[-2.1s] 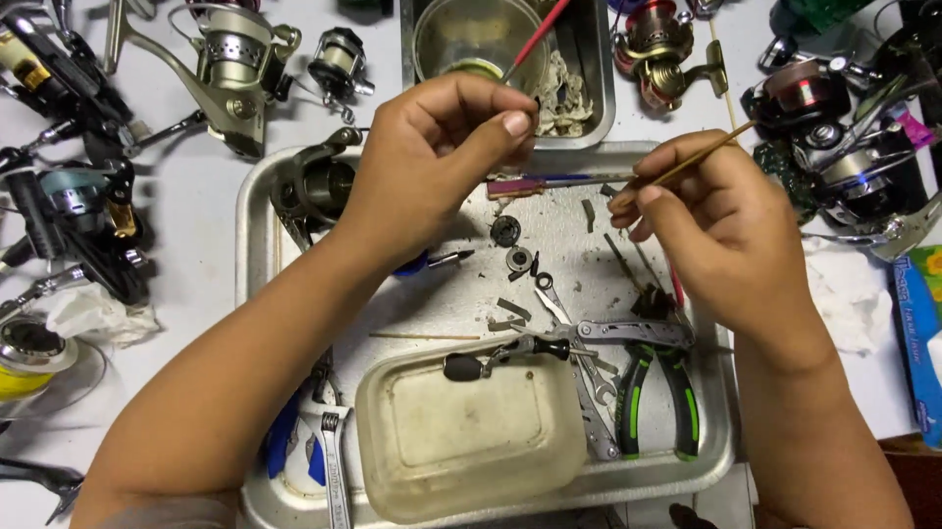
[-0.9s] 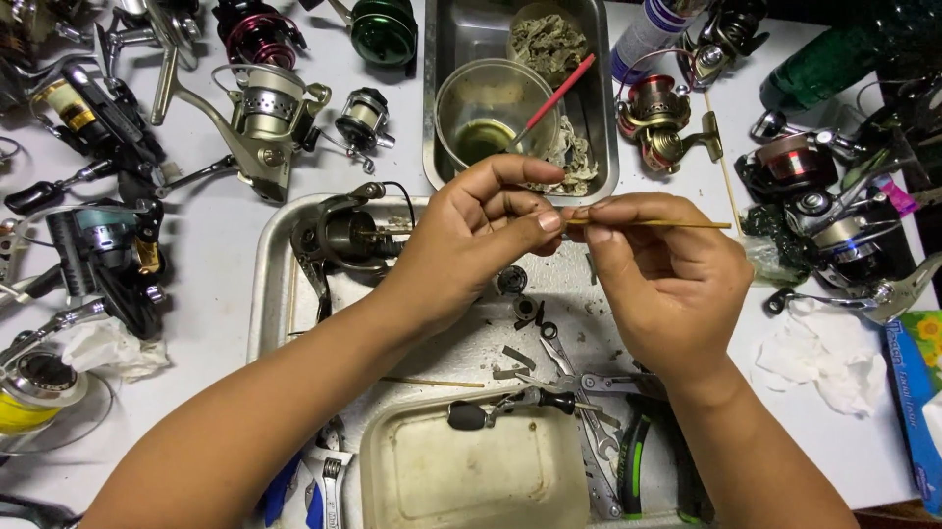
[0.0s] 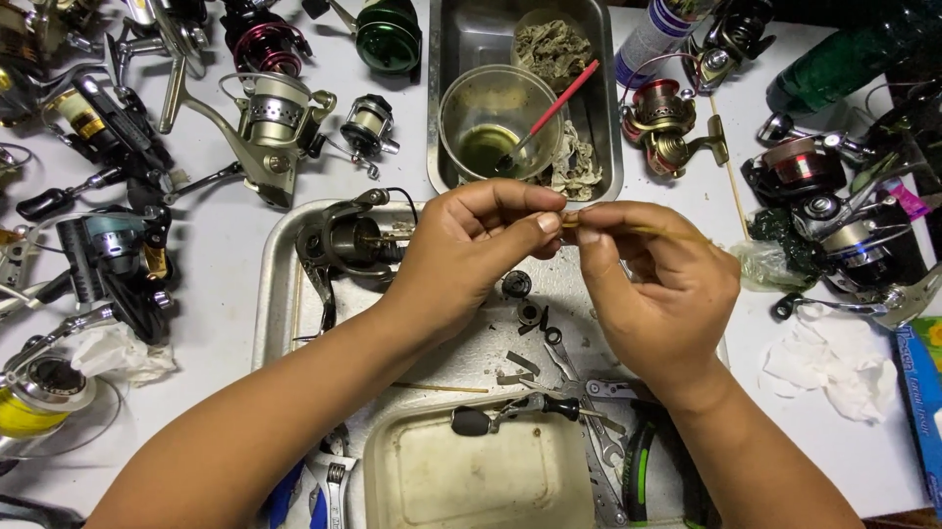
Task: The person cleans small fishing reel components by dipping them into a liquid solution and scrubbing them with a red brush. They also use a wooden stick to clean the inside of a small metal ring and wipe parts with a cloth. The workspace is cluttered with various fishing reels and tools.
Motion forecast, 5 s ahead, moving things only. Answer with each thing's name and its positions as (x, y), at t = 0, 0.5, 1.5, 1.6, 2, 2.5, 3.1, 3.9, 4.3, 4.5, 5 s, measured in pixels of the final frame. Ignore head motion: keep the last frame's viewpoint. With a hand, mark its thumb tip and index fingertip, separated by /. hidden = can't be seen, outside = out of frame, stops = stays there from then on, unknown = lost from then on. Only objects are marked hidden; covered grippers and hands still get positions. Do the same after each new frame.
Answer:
thin wooden stick: (642, 231) (642, 231) (624, 250) (626, 248) (628, 248) (627, 251) (618, 246) (665, 231) (868, 192) (879, 207) (853, 253)
left hand: (554, 224)/(562, 204) (554, 224)/(563, 206) (554, 226)/(561, 212) (553, 226)/(561, 213) (552, 229)/(560, 211) (555, 230)/(563, 216) (553, 230)/(559, 217) (566, 241)/(570, 229) (567, 293)/(584, 289) (586, 361)/(599, 346) (591, 363)/(604, 352)
right hand: (589, 226)/(588, 215) (593, 226)/(589, 217) (581, 237)/(572, 227) (583, 233)/(573, 226) (580, 238)/(577, 226) (584, 240)/(577, 227) (580, 241)/(573, 226) (613, 231)/(610, 224) (808, 183)/(832, 165) (812, 198)/(835, 184) (777, 239)/(796, 226)

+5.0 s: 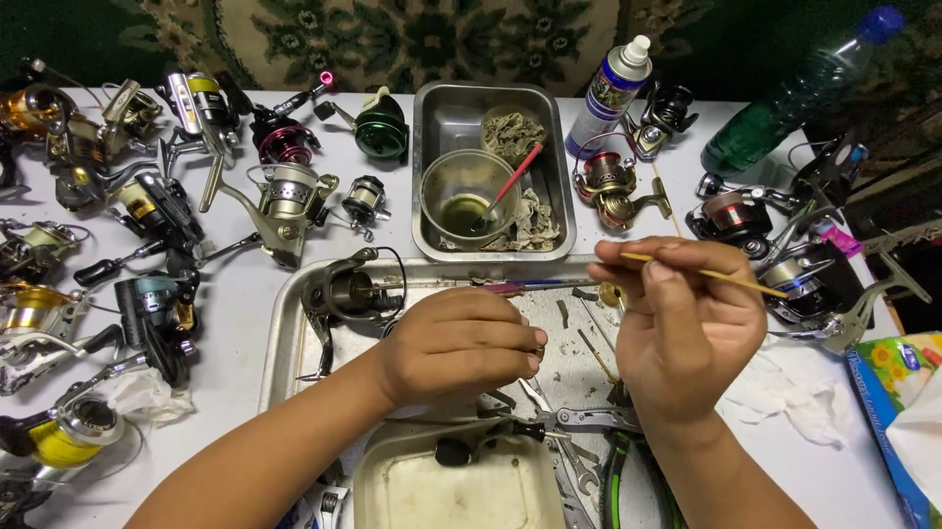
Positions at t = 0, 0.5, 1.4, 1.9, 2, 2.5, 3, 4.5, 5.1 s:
thin wooden stick: (705, 273) (629, 323) (641, 327) (612, 314) (608, 310) (600, 312) (616, 294) (584, 212) (567, 281)
small metal ring: hidden (520, 328) (516, 314) (529, 297) (529, 292) (529, 292) (509, 273) (485, 238) (509, 272)
left hand: (522, 367)/(535, 360) (511, 332)/(472, 304) (507, 318)/(476, 280) (521, 304)/(529, 284) (518, 298)/(533, 281) (520, 297)/(533, 285) (502, 280)/(510, 263) (478, 238)/(481, 210) (501, 268)/(510, 244)
right hand: (655, 267)/(665, 256) (578, 318)/(575, 312) (588, 312)/(583, 309) (567, 313)/(568, 300) (565, 307)/(567, 297) (554, 305)/(559, 298) (568, 292)/(572, 288) (548, 224)/(555, 209) (538, 279)/(547, 275)

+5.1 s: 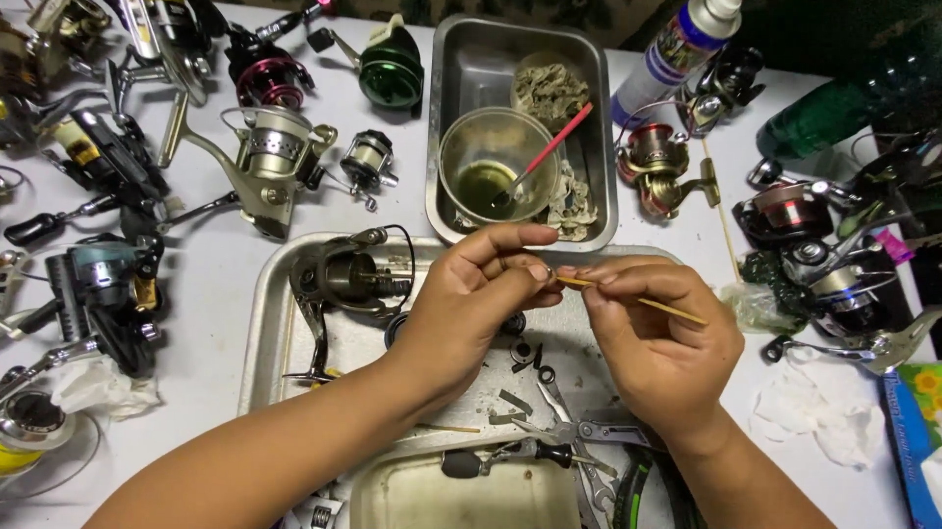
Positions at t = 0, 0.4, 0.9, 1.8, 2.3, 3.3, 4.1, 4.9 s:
thin wooden stick: (631, 298) (612, 301) (613, 309) (592, 310) (613, 320) (618, 319) stops
left hand: (544, 270)/(555, 239) (539, 274)/(553, 241) (539, 275)/(552, 234) (541, 277)/(545, 218) (540, 278)/(541, 216) (544, 280)/(542, 213) (546, 282)/(534, 206) (548, 283)/(523, 198)
right hand: (594, 291)/(606, 288) (564, 286)/(583, 290) (563, 292)/(589, 296) (558, 303)/(581, 320) (559, 298)/(577, 320) (566, 292)/(593, 315) stops

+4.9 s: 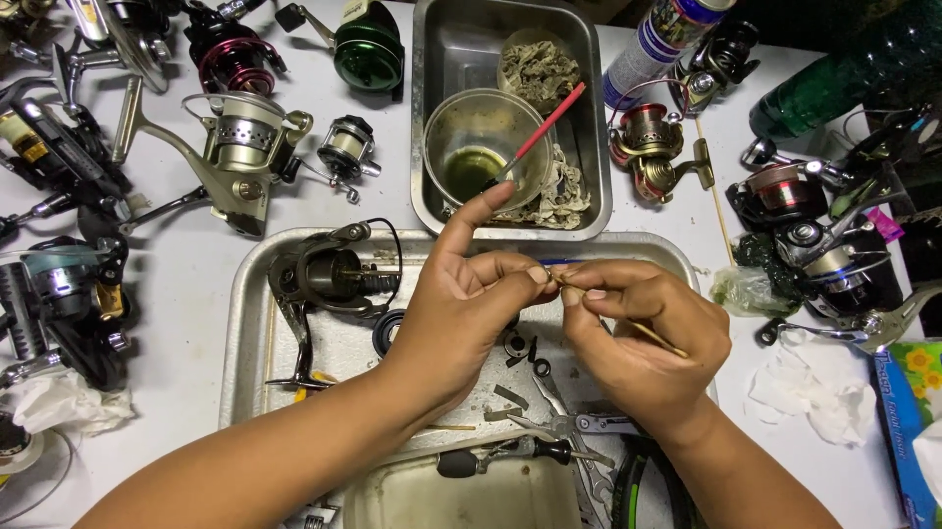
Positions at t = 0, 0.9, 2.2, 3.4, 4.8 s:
thin wooden stick: (621, 316) (627, 321) (652, 332) (640, 311) (625, 317)
left hand: (542, 279)/(513, 188) (546, 281)/(533, 205) (563, 298)/(514, 182) (551, 282)/(557, 240) (539, 283)/(508, 245)
right hand: (565, 292)/(595, 317) (573, 301)/(607, 324) (607, 315)/(644, 330) (586, 297)/(617, 307) (573, 301)/(611, 321)

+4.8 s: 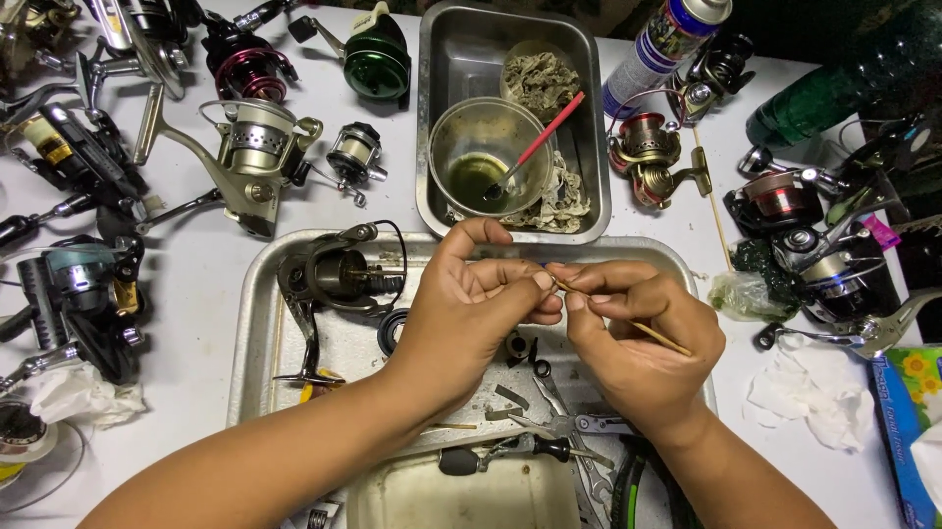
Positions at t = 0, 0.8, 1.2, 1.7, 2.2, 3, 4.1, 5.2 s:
thin wooden stick: (623, 316) (632, 310) (628, 313) (626, 321) (625, 322) (634, 319) hidden (560, 375)
small metal ring: (553, 284) (556, 283) (555, 283) (553, 285) (551, 289) (556, 285) (573, 281) hidden
left hand: (540, 284)/(510, 247) (541, 280)/(510, 245) (538, 282)/(508, 243) (538, 279)/(507, 246) (539, 282)/(506, 248) (550, 284)/(515, 240) (576, 318)/(581, 300) (450, 174)/(465, 141)
right hand: (572, 301)/(609, 320) (585, 294)/(620, 317) (581, 300)/(614, 313) (574, 307)/(608, 332) (576, 305)/(609, 332) (582, 307)/(619, 330) (599, 372)/(601, 308) (537, 319)/(527, 303)

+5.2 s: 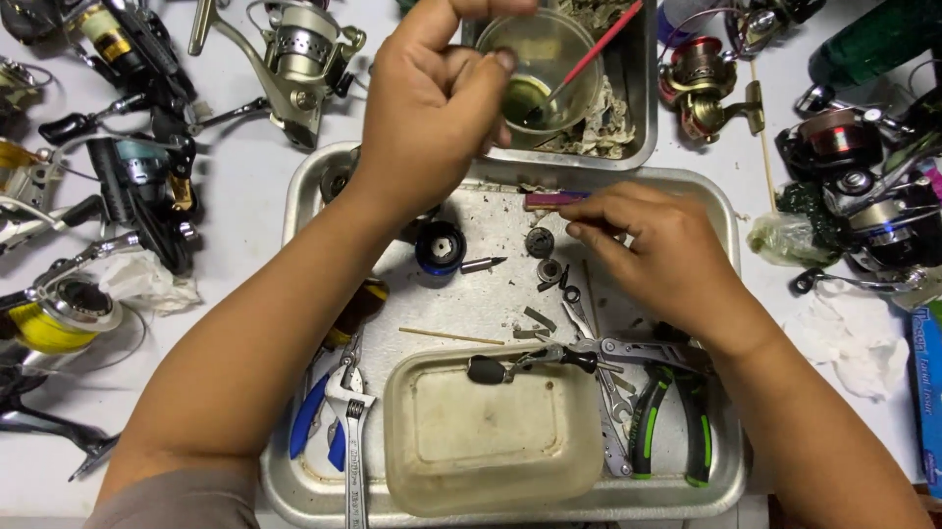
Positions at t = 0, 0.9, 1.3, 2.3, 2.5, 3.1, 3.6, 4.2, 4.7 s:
round dark reel gear: (539, 242) (539, 242) (536, 240) outside outside outside (545, 18) (519, 52) (519, 49)
red-handled brush: (586, 60) (586, 60) (586, 60) (586, 60) (586, 60) (584, 59) (582, 43) (597, 39) (602, 60)
left hand: (505, 58)/(524, 18) (528, 63)/(539, 58) (520, 46)/outside outside outside (531, 31)/outside (536, 48)/(555, 2) (512, 86)/(528, 46) (512, 81)/(525, 41)
right hand: (575, 231)/(566, 215) (555, 424)/(517, 393) (534, 263)/(547, 221) outside (650, 9)/outside (601, 48)/(602, 50) (588, 42)/(580, 17) (595, 36)/(601, 36) (610, 66)/(593, 62)

